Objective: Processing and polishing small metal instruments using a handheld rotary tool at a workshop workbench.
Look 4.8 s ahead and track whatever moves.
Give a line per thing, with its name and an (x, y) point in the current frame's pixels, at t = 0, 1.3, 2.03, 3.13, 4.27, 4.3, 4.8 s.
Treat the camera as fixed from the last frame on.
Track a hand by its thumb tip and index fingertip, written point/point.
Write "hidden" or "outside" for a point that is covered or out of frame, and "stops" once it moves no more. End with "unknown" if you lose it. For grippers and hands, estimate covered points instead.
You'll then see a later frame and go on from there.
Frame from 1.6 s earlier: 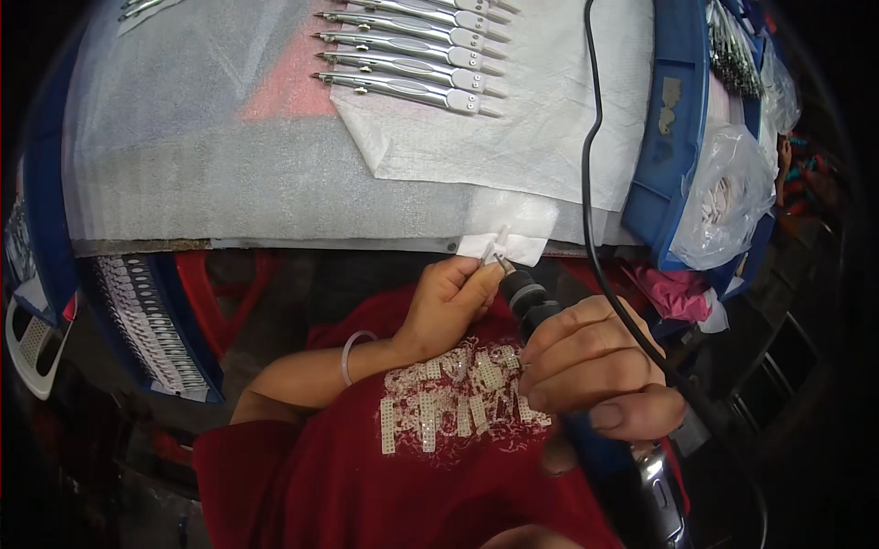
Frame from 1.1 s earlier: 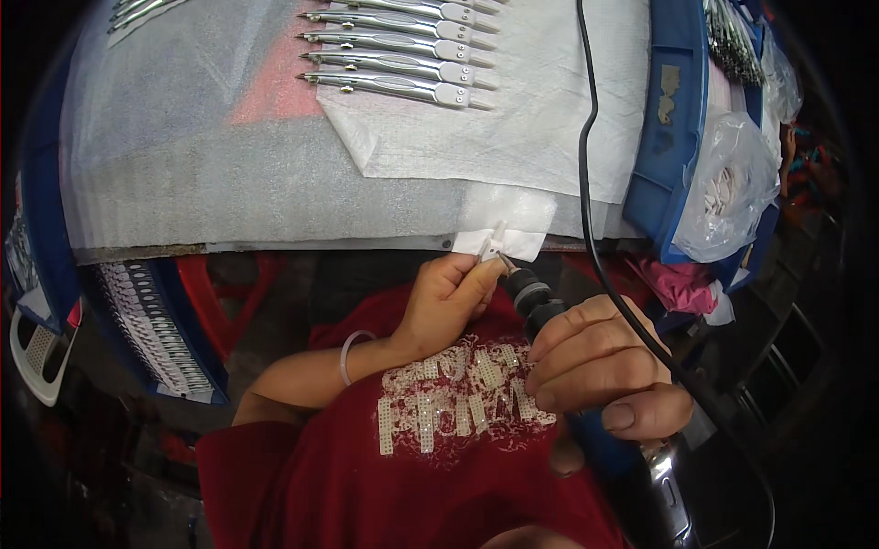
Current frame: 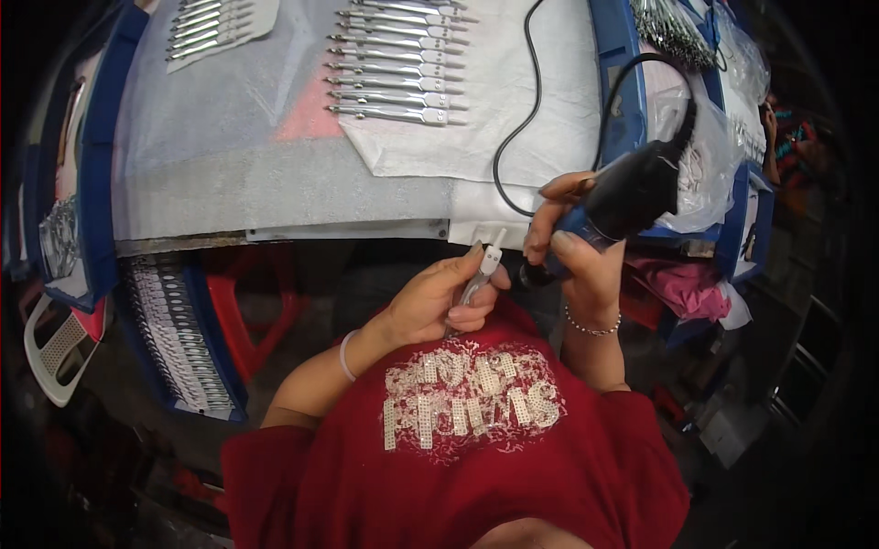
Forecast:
black and blue corded rotary tool: (611, 209) (700, 228) (670, 215) (671, 276) (681, 325) (691, 326) (671, 308)
silver drawing compass with white head: (475, 285) outside outside stops
left hand: (471, 244)/(502, 282) outside outside (431, 256)/(453, 239) (398, 160)/(424, 135) (389, 125)/(416, 96) (409, 12)/(421, 1)
right hand: (548, 237)/(551, 189) (630, 245)/(649, 183) (584, 240)/(609, 175) (612, 255)/(641, 234) (622, 300)/(656, 258) (636, 306)/(669, 261) (608, 290)/(653, 251)

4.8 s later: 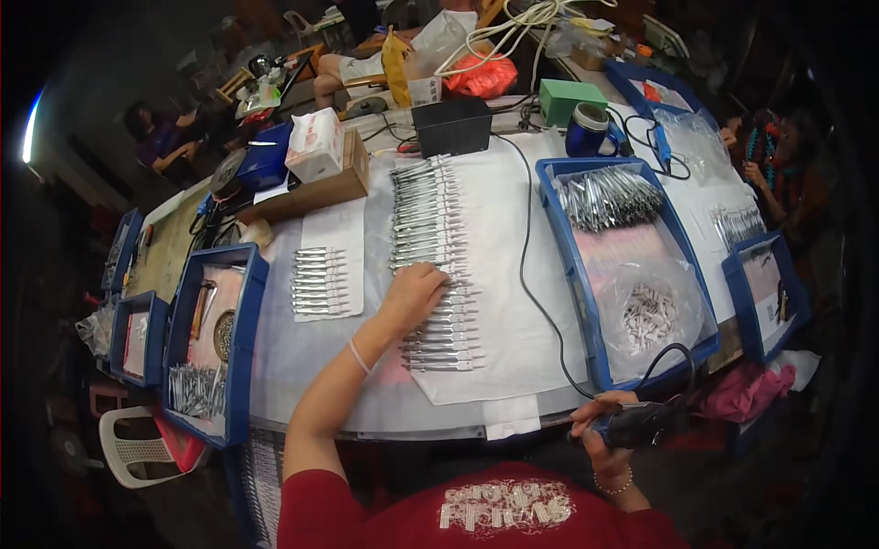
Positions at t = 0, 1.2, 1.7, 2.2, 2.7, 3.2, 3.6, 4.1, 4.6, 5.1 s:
black and blue corded rotary tool: (632, 425) (618, 427) (578, 422) (563, 433) (563, 435) (546, 422) (553, 420) (534, 461) (522, 461) (511, 456)
silver drawing compass with white head: (433, 279) (423, 282) (477, 446) (505, 458) (505, 449) (509, 442) (507, 437) (511, 440) stops
left hand: (441, 288)/(445, 280) (434, 289)/(431, 274) (482, 445)/(483, 429) (497, 441)/(523, 457) (496, 426)/(520, 440) (498, 428)/(521, 447) (509, 434)/(527, 443) (517, 440)/(531, 443) stops
right hand: (577, 432)/(605, 396) (565, 432)/(592, 398) (542, 437)/(555, 411) (531, 451)/(544, 425) (532, 451)/(541, 424) (520, 441)/(527, 415) (523, 437)/(528, 407) (519, 494)/(537, 446) (501, 493)/(518, 451) (487, 483)/(508, 451)

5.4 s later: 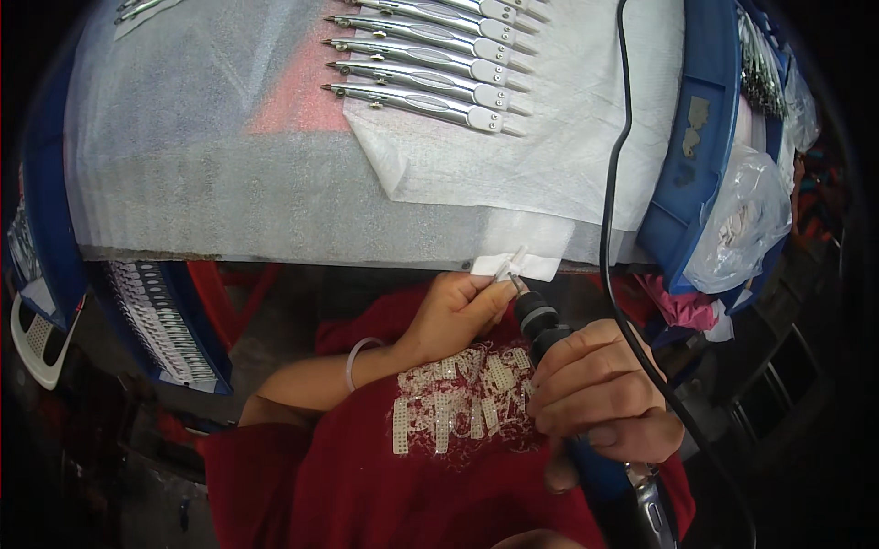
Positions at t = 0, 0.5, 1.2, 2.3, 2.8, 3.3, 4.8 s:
black and blue corded rotary tool: (595, 442) (603, 464) (598, 450) (597, 453) (592, 457) (609, 457) (690, 385)
silver drawing compass with white head: (500, 279) (502, 279) (498, 279) (499, 277) (500, 277) (502, 277) (485, 322)
right hand: (530, 466)/(591, 433) (546, 487)/(621, 457) (537, 486)/(605, 440) (538, 482)/(599, 446) (528, 489)/(590, 449) (549, 485)/(625, 438) (680, 392)/(716, 315)

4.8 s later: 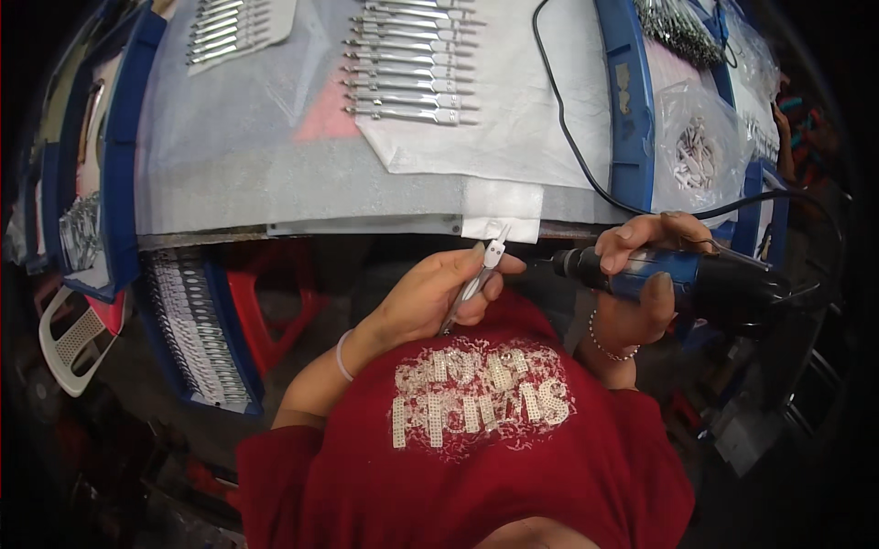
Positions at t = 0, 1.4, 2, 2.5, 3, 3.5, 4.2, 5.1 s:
black and blue corded rotary tool: (673, 281) (684, 276) (670, 360) (708, 345) (586, 291) (547, 275) (586, 348) (549, 327)
silver drawing compass with white head: (474, 284) outside outside outside outside hidden hidden hidden
silver drawing compass with white head: hidden hidden outside (434, 64) (477, 279) (479, 267) (488, 261) (491, 264)
left hand: (481, 246)/(520, 273) outside (428, 4)/outside (460, 95)/(466, 49) (477, 252)/(505, 279) (468, 240)/(499, 269) (496, 262)/(513, 272) (497, 270)/(512, 277)
right hand: (659, 283)/(673, 210) (612, 275)/(643, 218) (584, 341)/(638, 289) (660, 312)/(698, 268) (522, 292)/(546, 248) (504, 299)/(512, 246) (543, 407)/(611, 335) (496, 375)/(543, 322)

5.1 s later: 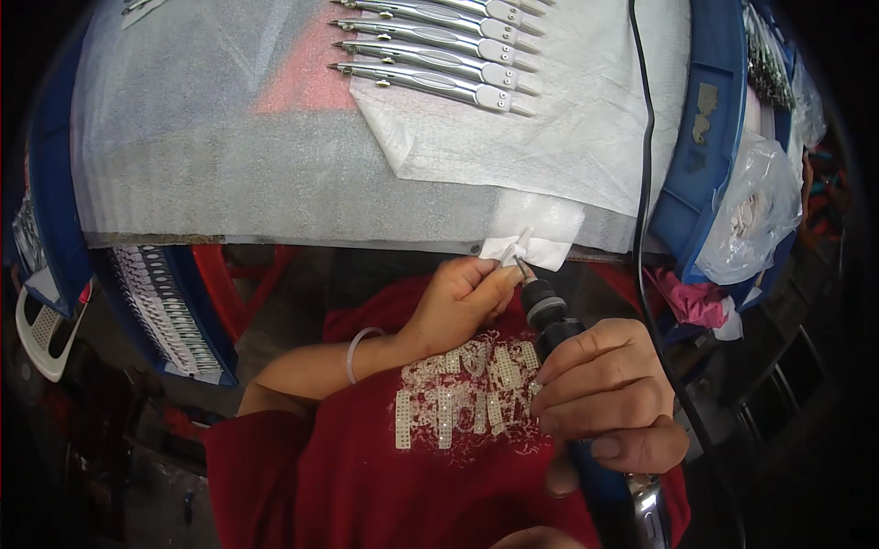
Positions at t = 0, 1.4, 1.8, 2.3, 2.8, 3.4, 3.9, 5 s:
black and blue corded rotary tool: (597, 442) (613, 441) (605, 434) (622, 438) (597, 436) (609, 454) (601, 459) (702, 419)
left hand: (512, 274)/(527, 282) (513, 272)/(526, 284) (514, 275)/(524, 287) (513, 271)/(526, 282) (509, 275)/(522, 282) (508, 271)/(523, 285) (506, 267)/(511, 292) outside
right hand: (535, 476)/(595, 439) (552, 481)/(616, 436) (546, 476)/(612, 429) (554, 471)/(626, 436) (542, 487)/(610, 439) (550, 475)/(616, 441) (536, 487)/(598, 446) (662, 428)/(720, 353)

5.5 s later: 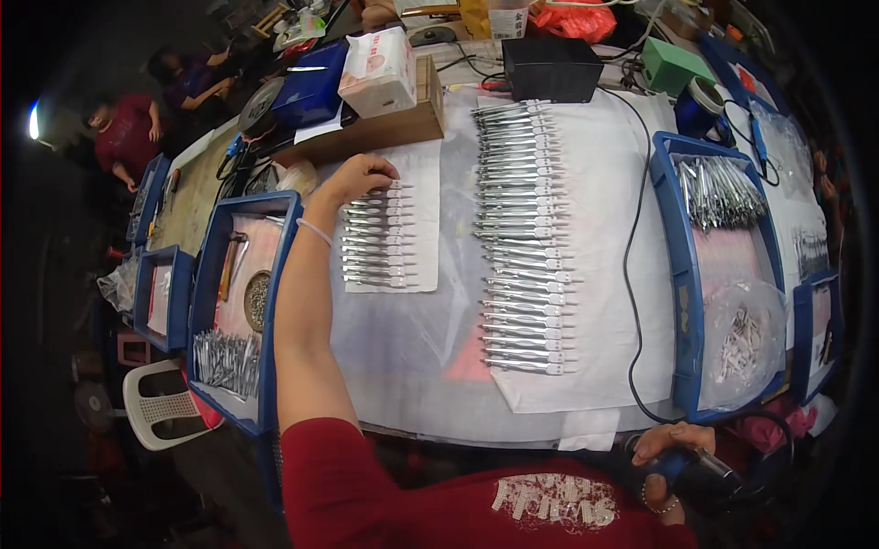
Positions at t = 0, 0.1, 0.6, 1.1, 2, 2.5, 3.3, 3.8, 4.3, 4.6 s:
black and blue corded rotary tool: (691, 471) (689, 471) (685, 483) (682, 522) (686, 515) (661, 513) (686, 505) (695, 483) (686, 494) (688, 515)
left hand: (389, 184)/(394, 179) (385, 183)/(393, 176) (440, 487)/(437, 496) (417, 510)/(414, 514) (437, 525)/(431, 530) (458, 546)/outside (462, 398)/(469, 391) (529, 242)/(536, 229) (534, 235)/(534, 222) (531, 225)/(528, 211)
right hand: (636, 480)/(675, 427) (631, 481)/(671, 431) (634, 495)/(676, 446) (623, 544)/(665, 493) (655, 540)/(675, 488) (643, 526)/(667, 472) (658, 523)/(690, 462) (639, 500)/(678, 450) (629, 506)/(668, 459) (631, 524)/(674, 480)

